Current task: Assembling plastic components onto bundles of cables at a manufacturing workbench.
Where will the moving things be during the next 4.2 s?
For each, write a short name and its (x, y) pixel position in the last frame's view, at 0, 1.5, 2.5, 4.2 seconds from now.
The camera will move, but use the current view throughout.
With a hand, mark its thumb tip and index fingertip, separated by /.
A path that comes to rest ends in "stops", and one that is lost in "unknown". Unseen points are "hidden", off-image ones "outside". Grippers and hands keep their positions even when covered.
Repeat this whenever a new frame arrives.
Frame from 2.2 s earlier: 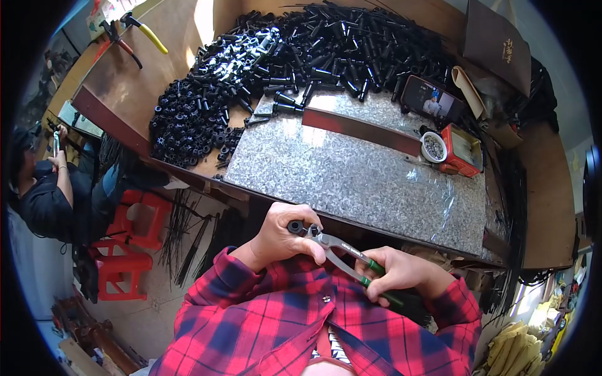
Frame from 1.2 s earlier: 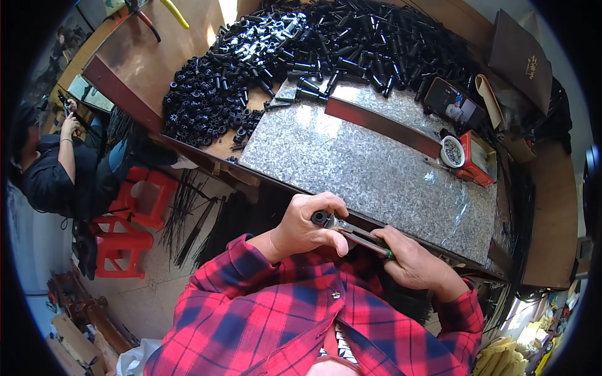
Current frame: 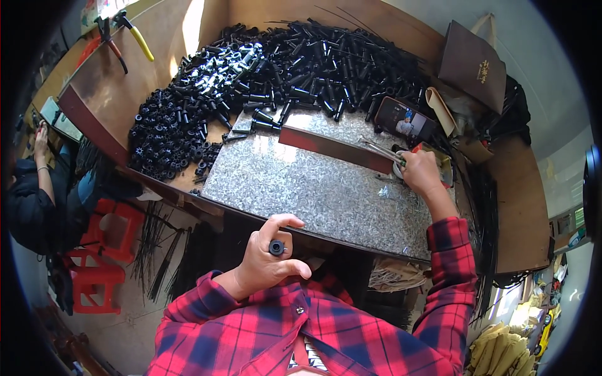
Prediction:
green-handled pliers: (388, 155) (321, 231) (304, 223) (325, 243)
black rib assembly with plastic hub: (277, 247) (276, 233) (249, 225) (261, 227)
left hand: (314, 273)/(298, 224) (311, 252)/(293, 205) (291, 254)/(269, 195) (304, 254)/(280, 202)
right hand: (404, 166)/(406, 163) (289, 238)/(292, 233) (309, 255)/(306, 224) (345, 248)/(328, 220)

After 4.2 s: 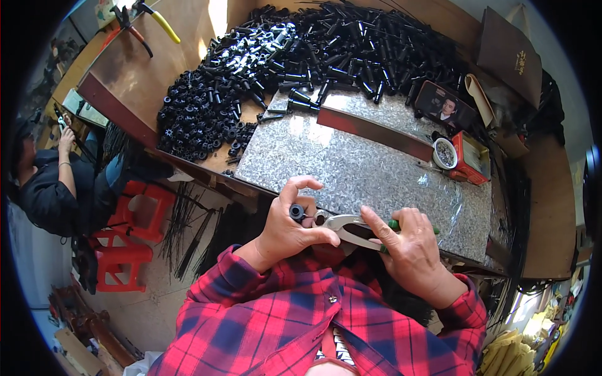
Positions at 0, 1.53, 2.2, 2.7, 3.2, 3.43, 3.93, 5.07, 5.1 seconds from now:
green-handled pliers: (362, 231) (445, 206) stops
black rib assembly with plastic hub: (297, 211) hidden (220, 217) hidden hidden hidden hidden hidden hidden
bundle of thin black ribs: hidden hidden hidden hidden hidden (540, 217) (521, 241) (538, 216) (541, 215)
right hand: (382, 238)/(367, 207) (511, 236)/(525, 236) (516, 248)/(522, 245) (519, 251)/(525, 248) (515, 243)/(519, 247) (536, 231)/(539, 237) (516, 244)/(520, 250) (534, 223)/(538, 227) (537, 221)/(541, 226)

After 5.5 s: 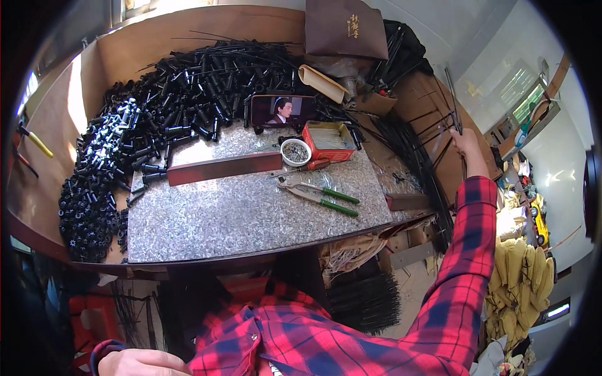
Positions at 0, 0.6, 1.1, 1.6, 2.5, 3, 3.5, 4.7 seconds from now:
bundle of thin black ribs: (455, 127) (395, 94) (193, 164) (175, 172) (153, 172) (150, 183) (148, 177) (200, 221)
left hand: outside (194, 278)/(161, 213) (235, 222)/(155, 132) (198, 179)/(163, 140) (186, 171)/(158, 138) (169, 182)/(165, 172) (165, 180)/(146, 136) (211, 226)/(227, 206)
right hand: (449, 128)/(454, 140) (383, 96)/(389, 107) (215, 205)/(213, 174) (187, 186)/(197, 174) (218, 14)/(230, 39) (254, 46)/(257, 51) (167, 158)/(173, 154) (253, 280)/(257, 276)

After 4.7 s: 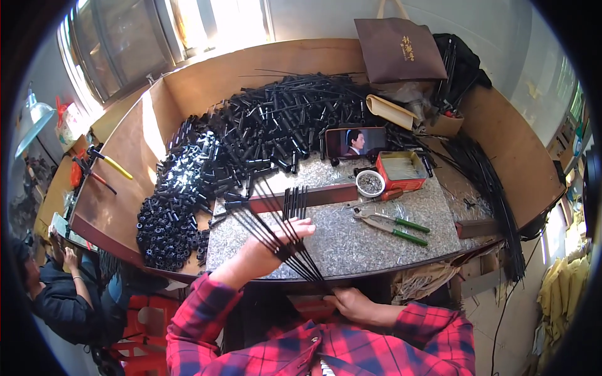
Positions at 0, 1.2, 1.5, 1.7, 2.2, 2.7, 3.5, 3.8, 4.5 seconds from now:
bundle of thin black ribs: (285, 243) (298, 235) (298, 231) (297, 228) (302, 229) (296, 231) (301, 226) (300, 228) (297, 233)
single thin black rib: hidden hidden hidden hidden hidden (309, 222) (368, 205) (382, 213) (274, 94)
left hand: (295, 248)/(312, 232) (312, 289)/(317, 250) (313, 286)/(315, 249) (313, 290)/(316, 252) (314, 283)/(315, 250) (317, 285)/(296, 238) (318, 288)/(317, 247) unknown
right hand: (327, 299)/(332, 296) (346, 294)/(336, 281) (325, 237)/(311, 226) (323, 234)/(298, 223) (308, 195)/(299, 190) (302, 188)/(302, 179) (372, 206)/(358, 212) (365, 215)/(370, 212) (366, 73)/(349, 76)

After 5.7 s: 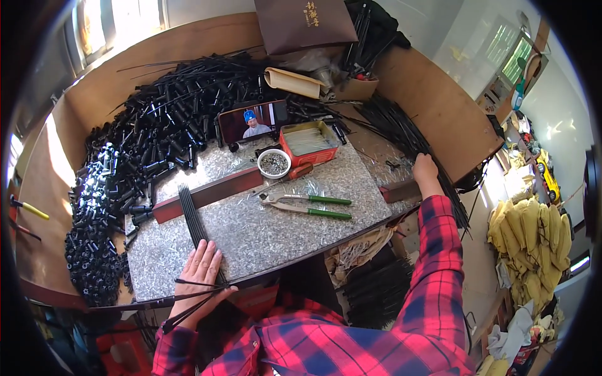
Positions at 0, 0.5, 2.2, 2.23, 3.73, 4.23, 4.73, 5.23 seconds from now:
single thin black rib: hidden (428, 152) (218, 265) (221, 268) hidden hidden hidden hidden
left hand: (234, 292)/(219, 253) (234, 295)/(213, 250) (234, 286)/(203, 240) (233, 285)/(207, 241) (238, 291)/(218, 246) stops
right hand: (415, 165)/(419, 161) (433, 151)/(433, 150) (229, 274)/(224, 267) (233, 278)/(227, 272) (320, 144)/(320, 141) (316, 135)/(318, 130) (229, 179)/(216, 175) (226, 180)/(214, 175)

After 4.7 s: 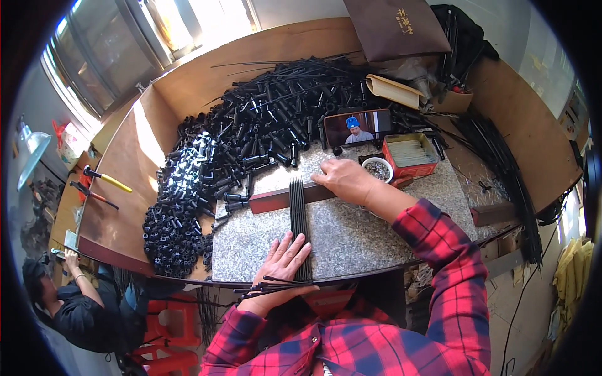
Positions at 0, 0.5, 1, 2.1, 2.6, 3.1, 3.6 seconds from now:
right hand: (329, 181)/(316, 175) (326, 182)/(314, 176) (327, 182)/(315, 175) (323, 183)/(308, 175) (319, 182)/(308, 176) (317, 183)/(306, 177) (367, 146)/(357, 139)

